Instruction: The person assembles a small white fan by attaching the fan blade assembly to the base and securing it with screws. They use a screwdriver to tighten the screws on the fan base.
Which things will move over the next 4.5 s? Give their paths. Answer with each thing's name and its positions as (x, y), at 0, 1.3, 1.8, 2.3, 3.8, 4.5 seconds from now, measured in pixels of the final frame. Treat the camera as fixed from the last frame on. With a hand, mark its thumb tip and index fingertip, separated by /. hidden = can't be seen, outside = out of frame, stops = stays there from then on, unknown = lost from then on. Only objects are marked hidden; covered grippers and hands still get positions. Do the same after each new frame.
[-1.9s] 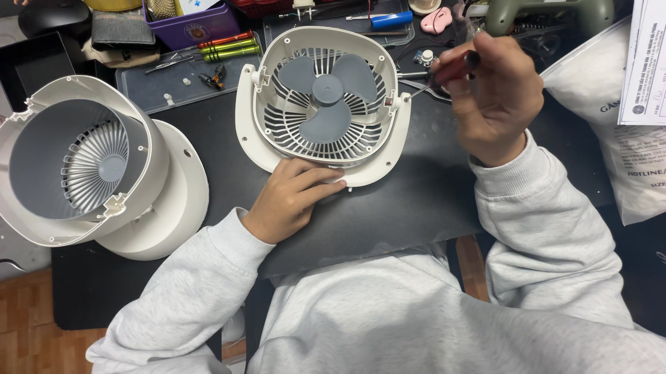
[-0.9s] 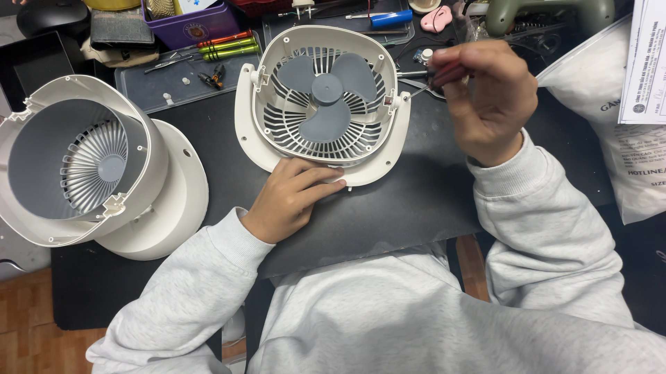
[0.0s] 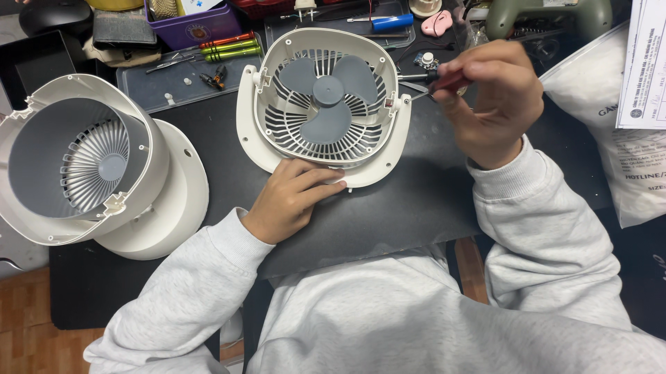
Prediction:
right hand: (438, 86)/(471, 70) (445, 86)/(474, 79) (438, 92)/(478, 81) (459, 87)/(474, 78) (448, 90)/(468, 91) (445, 97)/(471, 88)

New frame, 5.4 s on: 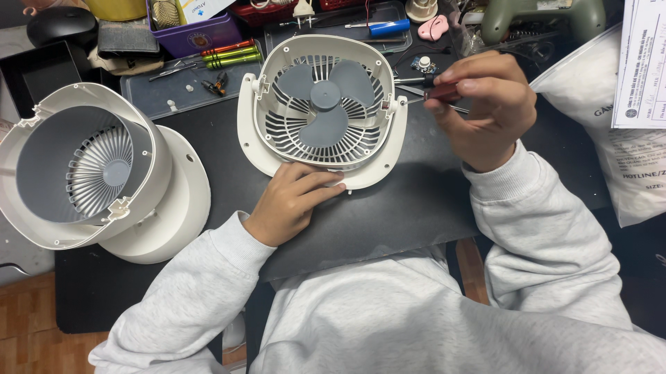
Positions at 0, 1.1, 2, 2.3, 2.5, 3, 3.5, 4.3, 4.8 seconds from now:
red-handled screwdriver: (438, 93) (436, 92) (436, 92) (432, 99) (435, 103) (437, 100) (437, 99) (436, 110) (437, 102)
right hand: (426, 98)/(464, 91) (432, 97)/(464, 82) (434, 95)/(469, 78) (441, 99)/(452, 92) (423, 114)/(459, 100) (456, 102)/(462, 91) (435, 101)/(458, 97) (421, 121)/(442, 118) (453, 110)/(455, 114)

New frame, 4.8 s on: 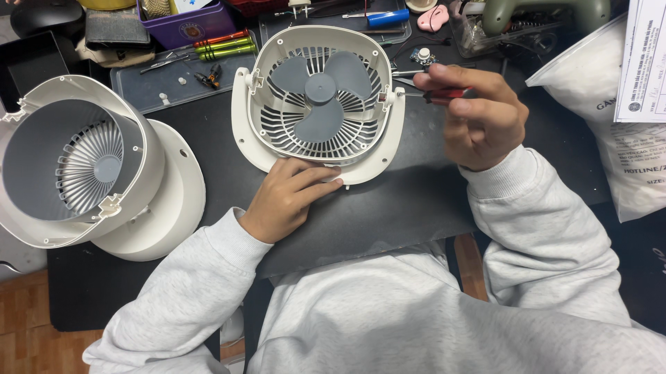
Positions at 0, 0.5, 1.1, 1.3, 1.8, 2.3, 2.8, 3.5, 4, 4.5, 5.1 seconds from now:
red-handled screwdriver: (438, 96) (448, 81) (463, 44) (464, 36) (459, 31) (452, 34) (448, 38) (446, 41) (448, 46) (446, 52) (445, 52)
left hand: (309, 179)/(340, 180) (309, 179)/(340, 180) (309, 178)/(341, 179) (310, 178)/(341, 179) (311, 177)/(341, 179) (309, 177)/(341, 179) (311, 177)/(340, 180) (312, 175)/(340, 179) (320, 179)/(340, 179) (359, 161)/(375, 158) (390, 79)/(390, 96)
right hand: (454, 104)/(456, 108) (468, 85)/(476, 82) (495, 27)/(512, 2) (495, 14)/outside (486, 6)/outside (474, 13)/outside (464, 23)/(470, 2) (461, 29)/(467, 3) (461, 39)/(469, 14) (458, 46)/(467, 22) (460, 44)/(467, 21)

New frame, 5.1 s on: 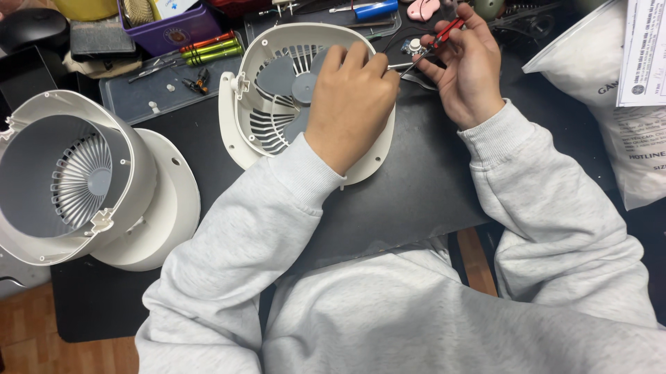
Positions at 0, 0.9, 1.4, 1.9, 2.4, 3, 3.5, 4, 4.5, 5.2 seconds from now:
red-handled screwdriver: (435, 43) (443, 38) (445, 35) (446, 35) (456, 30) (416, 117) (393, 137) (372, 158) (377, 170) (378, 170)
left hand: (377, 75)/(378, 93) (381, 73)/(382, 94) (402, 90)/(393, 91) (408, 85)/(393, 88) (340, 109)/(343, 130) (362, 152)/(345, 156) (370, 158)/(356, 156) stops
right hand: (450, 34)/(456, 8) (460, 28)/(469, 1) (462, 28)/outside (463, 26)/outside (482, 12)/outside (437, 102)/(471, 66) (400, 137)/(419, 103) (384, 164)/(380, 161) (371, 189)/(378, 186) (390, 169)/(384, 174)

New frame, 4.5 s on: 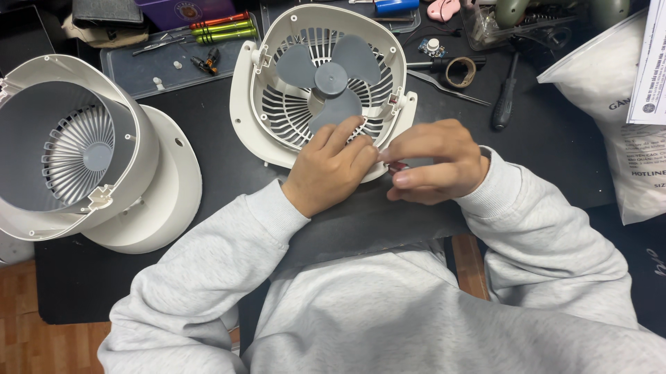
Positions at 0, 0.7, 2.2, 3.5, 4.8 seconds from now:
red-handled screwdriver: (396, 166) (397, 166) (396, 164) (398, 170) (401, 146)
right hand: (388, 185)/(398, 182) (408, 167)/(405, 171) (399, 167)/(399, 161) (387, 185)/(403, 174) (417, 146)/(413, 148)

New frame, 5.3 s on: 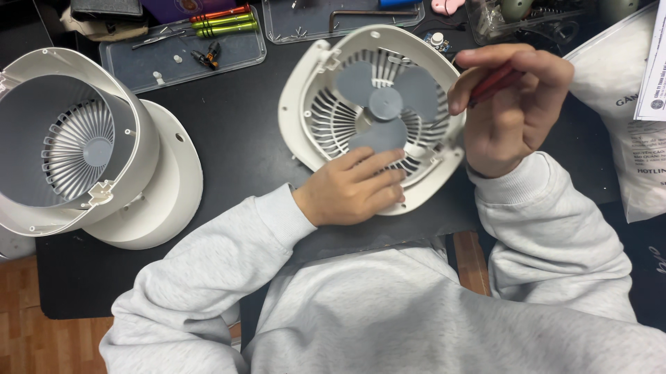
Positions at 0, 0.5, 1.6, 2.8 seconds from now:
red-handled screwdriver: (487, 87) (419, 101) (424, 101) (532, 66)
left hand: (410, 193)/(389, 189) (321, 80)/(321, 85) (270, 31)/outside (409, 196)/(402, 198)
right hand: (507, 89)/(516, 61) (424, 94)/(399, 87) (424, 93)/(400, 89) (565, 59)/(579, 27)

